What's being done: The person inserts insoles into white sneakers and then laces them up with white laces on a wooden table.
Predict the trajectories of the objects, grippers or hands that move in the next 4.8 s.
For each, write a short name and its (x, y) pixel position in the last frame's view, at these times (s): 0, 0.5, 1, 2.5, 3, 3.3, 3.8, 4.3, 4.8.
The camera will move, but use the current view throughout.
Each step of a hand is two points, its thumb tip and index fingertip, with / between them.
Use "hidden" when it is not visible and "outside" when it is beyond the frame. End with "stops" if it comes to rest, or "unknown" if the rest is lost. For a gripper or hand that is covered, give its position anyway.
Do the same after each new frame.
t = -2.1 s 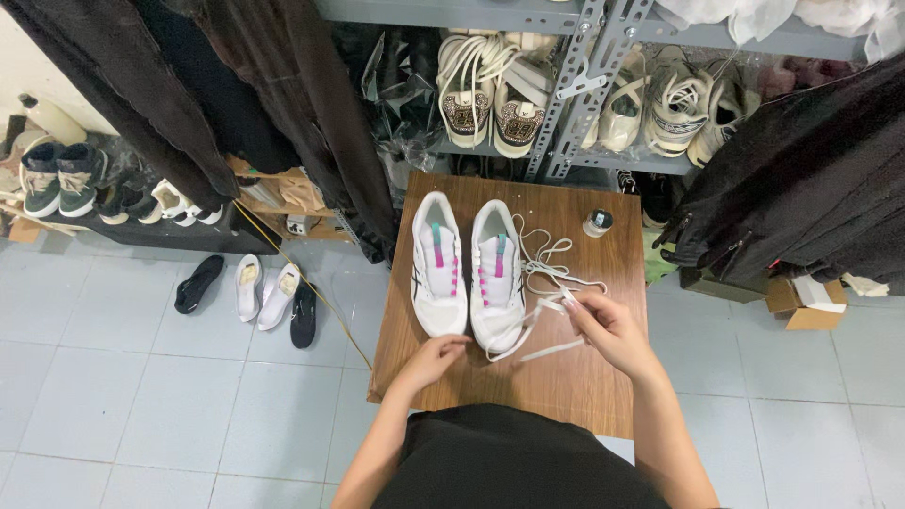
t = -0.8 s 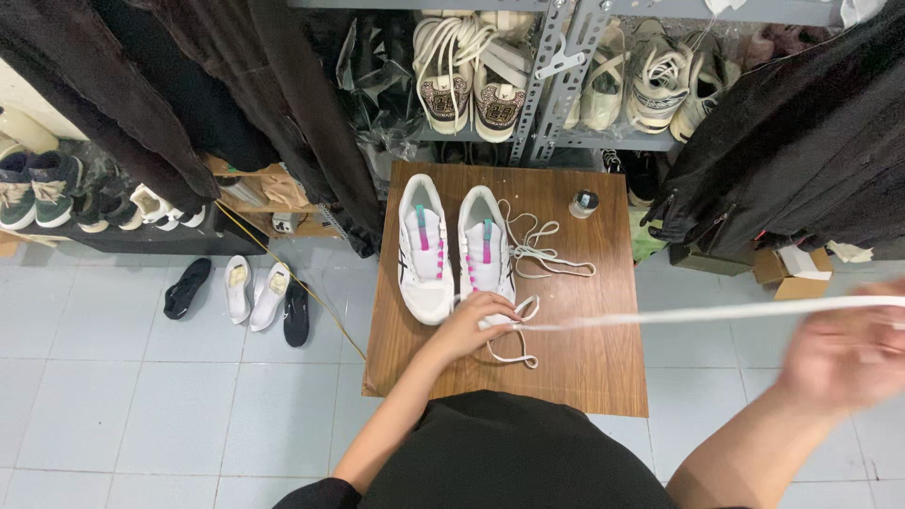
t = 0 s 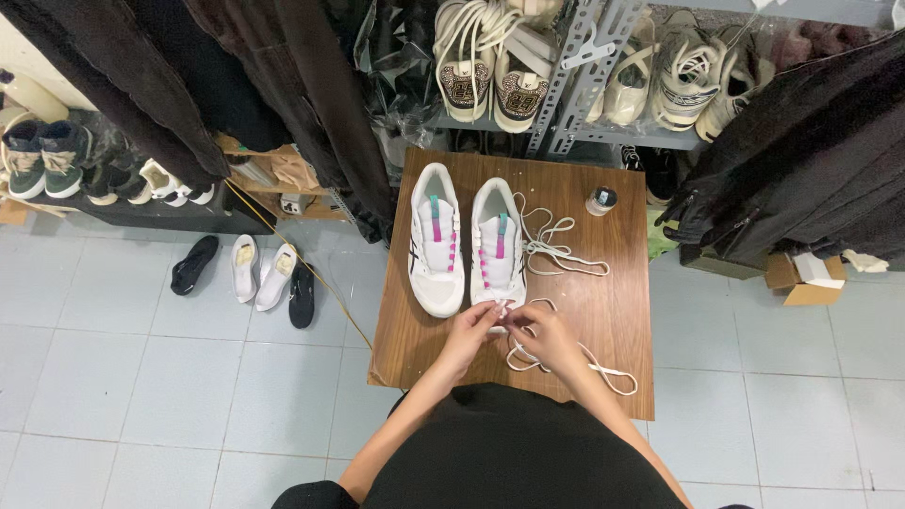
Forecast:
white flat shoelace: (552, 346) (561, 345) (563, 345) (564, 345) (566, 344) (565, 344) (564, 343) (494, 298) (554, 303)
left hand: (496, 310)/(506, 307) (491, 311)/(496, 306) (478, 298)/(483, 281) (474, 288)/(481, 280) (475, 288)/(481, 278) (488, 284)/(482, 281) (473, 267)/(471, 268) (312, 207)/(318, 210) (523, 309)/(527, 288)
right hand: (511, 328)/(510, 320) (501, 326)/(500, 319) (499, 301)/(498, 301) (489, 295)/(498, 297) (488, 291)/(494, 288) (488, 289)/(497, 279) (484, 299)/(501, 285) (533, 310)/(536, 316) (677, 275)/(665, 298)

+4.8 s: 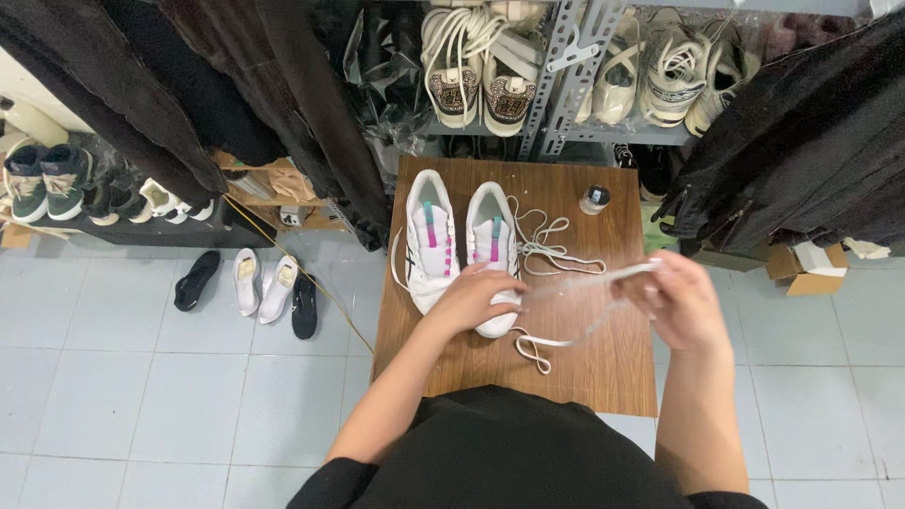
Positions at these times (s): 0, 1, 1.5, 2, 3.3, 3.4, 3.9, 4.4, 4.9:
white flat shoelace: (544, 300) (552, 283) (514, 272) (516, 312) (491, 306) (505, 304) (515, 327) (492, 332) (490, 323)
left hand: (516, 308)/(519, 287) (377, 288)/(386, 305) (318, 286)/(326, 301) (369, 297)/(368, 290) (481, 313)/(481, 300) (494, 301)/(495, 285) (516, 324)/(516, 333) (487, 302)/(488, 295) (496, 301)/(498, 287)
right hand: (663, 268)/(652, 290) (796, 258)/(775, 278) (661, 272)/(664, 268) (663, 267)/(666, 271) (528, 290)/(524, 293) (526, 293)/(526, 292) (532, 295)/(539, 293) (519, 294)/(521, 293) (515, 300)/(518, 293)

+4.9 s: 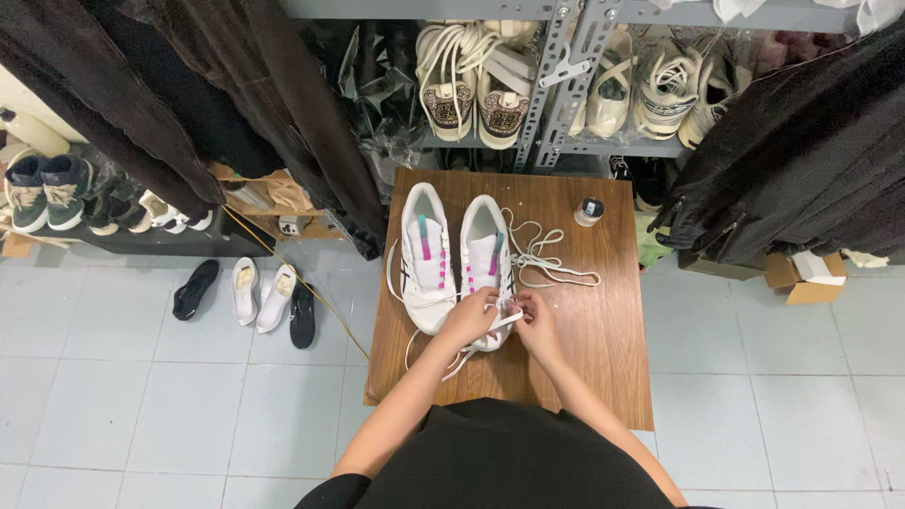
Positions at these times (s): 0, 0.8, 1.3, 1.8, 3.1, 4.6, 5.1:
white flat shoelace: (488, 331) (485, 338) (482, 340) (478, 345) (440, 342) (467, 349) (515, 293)
left hand: (494, 310)/(496, 295) (498, 311)/(501, 295) (496, 304)/(502, 294) (492, 301)/(499, 293) (500, 316)/(495, 294) (492, 271)/(472, 243) (519, 352)/(493, 303)
right hand: (513, 308)/(516, 300) (509, 311)/(513, 302) (507, 308)/(508, 283) (518, 303)/(502, 289) (512, 305)/(508, 295) (503, 297)/(510, 300) (538, 240)/(532, 262)

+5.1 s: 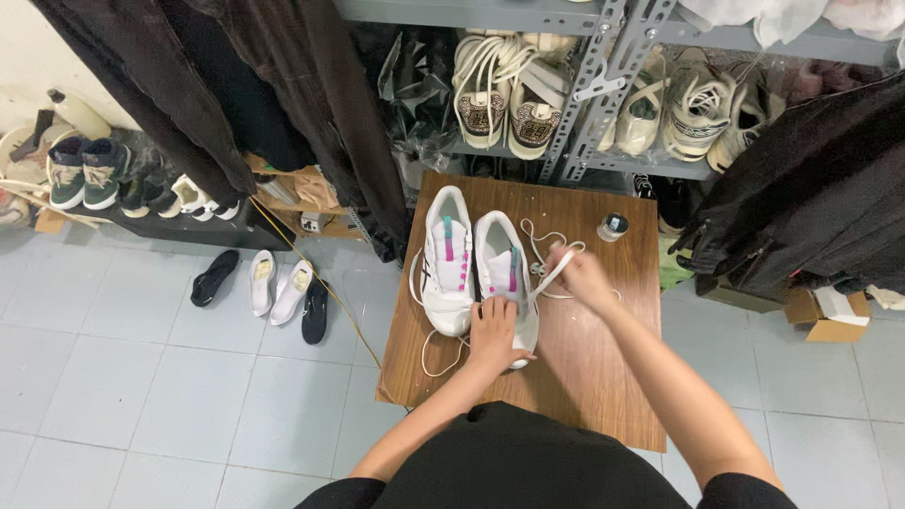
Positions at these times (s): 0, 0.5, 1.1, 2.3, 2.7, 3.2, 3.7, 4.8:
white sneaker with pink eyelets: (505, 286) (513, 284) (513, 284) (513, 284) (515, 290) (514, 301) stops
white flat shoelace: (532, 300) (494, 339) (498, 328) (507, 326) (513, 315) (475, 162) (485, 151) (433, 223)
left hand: (532, 359)/(509, 309) (425, 288)/(410, 277) (419, 256)/(418, 243) (535, 282)/(538, 278) (532, 218)/(538, 216) (414, 5)/(419, 6) outside (254, 21)/(253, 20)
right hand: (559, 249)/(551, 271) (609, 237)/(595, 254) (664, 259)/(661, 254) (551, 300)/(551, 295) (528, 347)/(537, 345) (528, 357)/(532, 348) (529, 359)/(529, 356) (541, 325)/(533, 321)

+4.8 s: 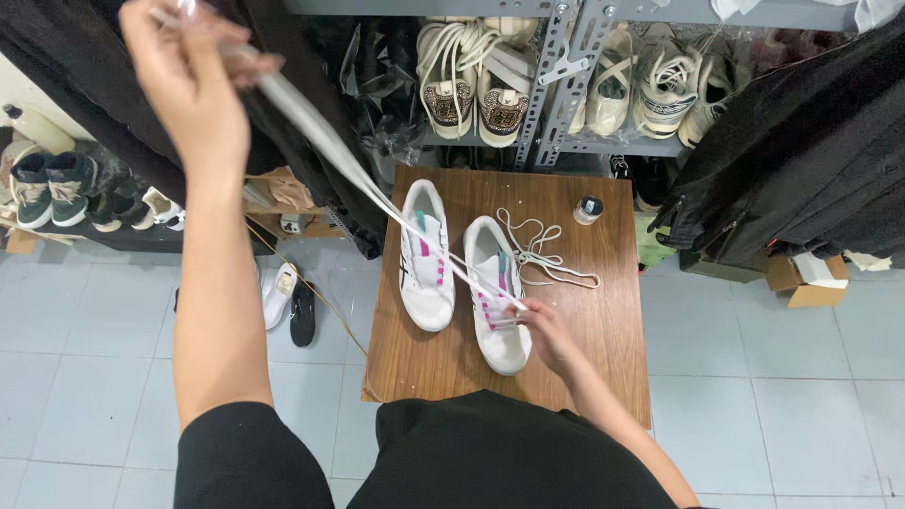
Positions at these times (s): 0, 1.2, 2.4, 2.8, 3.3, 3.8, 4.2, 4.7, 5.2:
white flat shoelace: (403, 221) (498, 313) (501, 303) (490, 303) (470, 321) (476, 303) (499, 303) (471, 326) (450, 340)
left hand: (191, 25)/(191, 25) (471, 301)/(461, 304) (399, 294)/(411, 298) (384, 297)/(382, 288) (365, 337)/(373, 337) (372, 310)/(373, 298) (402, 309)/(394, 327) (448, 324)/(450, 313) (513, 317)/(513, 311)
right hand: (524, 315)/(515, 311) (550, 312)/(551, 312) (612, 296)/(605, 308) (610, 290)/(595, 299) (556, 308)/(556, 305) (603, 292)/(598, 290) (653, 271)/(656, 275) (540, 310)/(548, 308) (527, 311)/(534, 309)

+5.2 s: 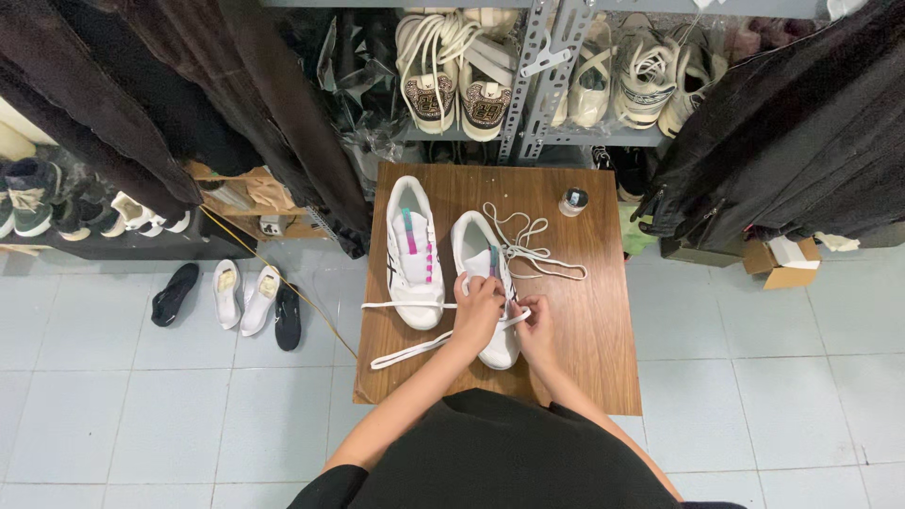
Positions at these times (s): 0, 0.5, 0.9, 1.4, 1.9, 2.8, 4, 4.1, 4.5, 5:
white flat shoelace: (438, 339) (438, 339) (438, 340) (475, 319) (460, 304) (450, 293) (524, 288) (533, 285) (492, 302) (425, 284)
left hand: (501, 313)/(501, 308) (505, 310)/(504, 308) (505, 315)/(505, 307) (494, 292)/(496, 286) (439, 264)/(442, 256) (435, 291)/(434, 272) (456, 307)/(453, 282) (450, 312)/(450, 307) (374, 285)/(372, 270) (260, 255)/(251, 239)
right hand: (514, 307)/(522, 304) (516, 304)/(520, 289) (516, 306)/(512, 292) (517, 292)/(502, 268) (517, 285)/(508, 273) (517, 291)/(502, 287) (634, 219)/(637, 235) (684, 202)/(691, 216) (608, 267)/(619, 237) (507, 297)/(508, 303)

